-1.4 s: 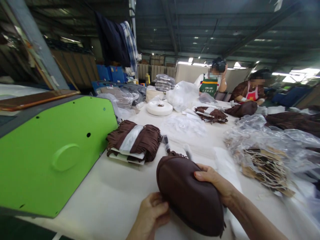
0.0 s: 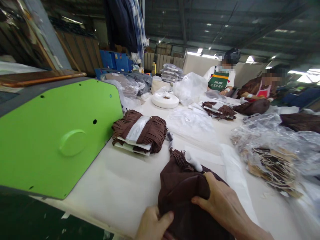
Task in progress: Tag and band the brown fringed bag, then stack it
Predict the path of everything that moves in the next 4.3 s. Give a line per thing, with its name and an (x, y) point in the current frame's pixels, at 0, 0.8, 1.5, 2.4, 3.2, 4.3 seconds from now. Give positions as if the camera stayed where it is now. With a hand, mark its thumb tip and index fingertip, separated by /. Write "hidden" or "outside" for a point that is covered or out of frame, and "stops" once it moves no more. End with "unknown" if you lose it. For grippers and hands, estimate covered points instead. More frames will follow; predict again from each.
brown fringed bag with white-wrapped tassel: (191, 197) (182, 192) (180, 186) (178, 175) (179, 179) (179, 177)
left hand: (170, 207)/(163, 206) (169, 188)/(186, 177) (172, 190)/(179, 195) (181, 186)/(196, 190) (189, 188)/(198, 187) (191, 207)/(191, 209)
right hand: (198, 195)/(202, 184) (220, 228)/(210, 203) (210, 226)/(197, 209) (216, 235)/(215, 226) (201, 235)/(195, 235) (217, 229)/(218, 231)

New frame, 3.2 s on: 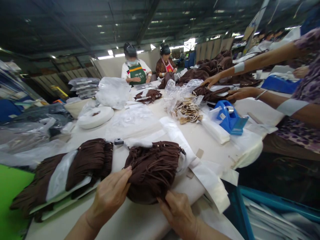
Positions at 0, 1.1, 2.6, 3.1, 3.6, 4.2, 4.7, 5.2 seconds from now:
brown fringed bag with white-wrapped tassel: (153, 171) (153, 169) (156, 165) (155, 165) (152, 162) (154, 158) stops
left hand: (130, 180)/(135, 174) (143, 190)/(147, 191) (147, 183)/(148, 185) (147, 182)/(148, 186) (147, 177)/(148, 181) (149, 170)/(156, 162) (148, 158)/(150, 159) (149, 160)/(148, 160)
right hand: (161, 199)/(161, 203) (170, 183)/(171, 183) (182, 183)/(185, 189) (172, 174)/(170, 176) (173, 171)/(174, 174) (168, 167)/(170, 172) (172, 155)/(166, 155) (169, 169)/(164, 157)

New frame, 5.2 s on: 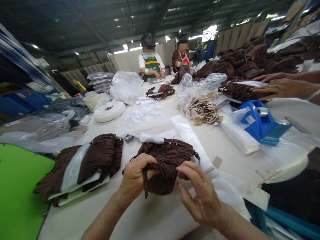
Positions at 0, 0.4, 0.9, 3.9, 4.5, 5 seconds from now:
brown fringed bag with white-wrapped tassel: (162, 165) (162, 164) (168, 167) (159, 166) (148, 175) (152, 176)
left hand: (157, 167)/(157, 167) (165, 175)/(166, 173) (143, 170)/(148, 173) (142, 178)/(138, 179) (124, 199)/(125, 194) (138, 191)/(126, 175)
right hand: (181, 181)/(176, 168) (181, 181)/(175, 177) (188, 183)/(189, 182) unknown

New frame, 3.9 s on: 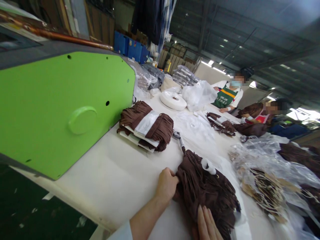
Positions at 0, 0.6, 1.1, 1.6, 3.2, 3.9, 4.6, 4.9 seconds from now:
brown fringed bag with white-wrapped tassel: (206, 192) (197, 190) (196, 193) (197, 193) (198, 195) (199, 190) (193, 188) (192, 188)
left hand: (177, 180)/(176, 177) (166, 183)/(164, 178) (177, 190)/(181, 169) (184, 176)/(181, 168) (190, 162)/(203, 162) (196, 190)/(200, 184) (200, 196)/(200, 187) (198, 195)/(198, 187)

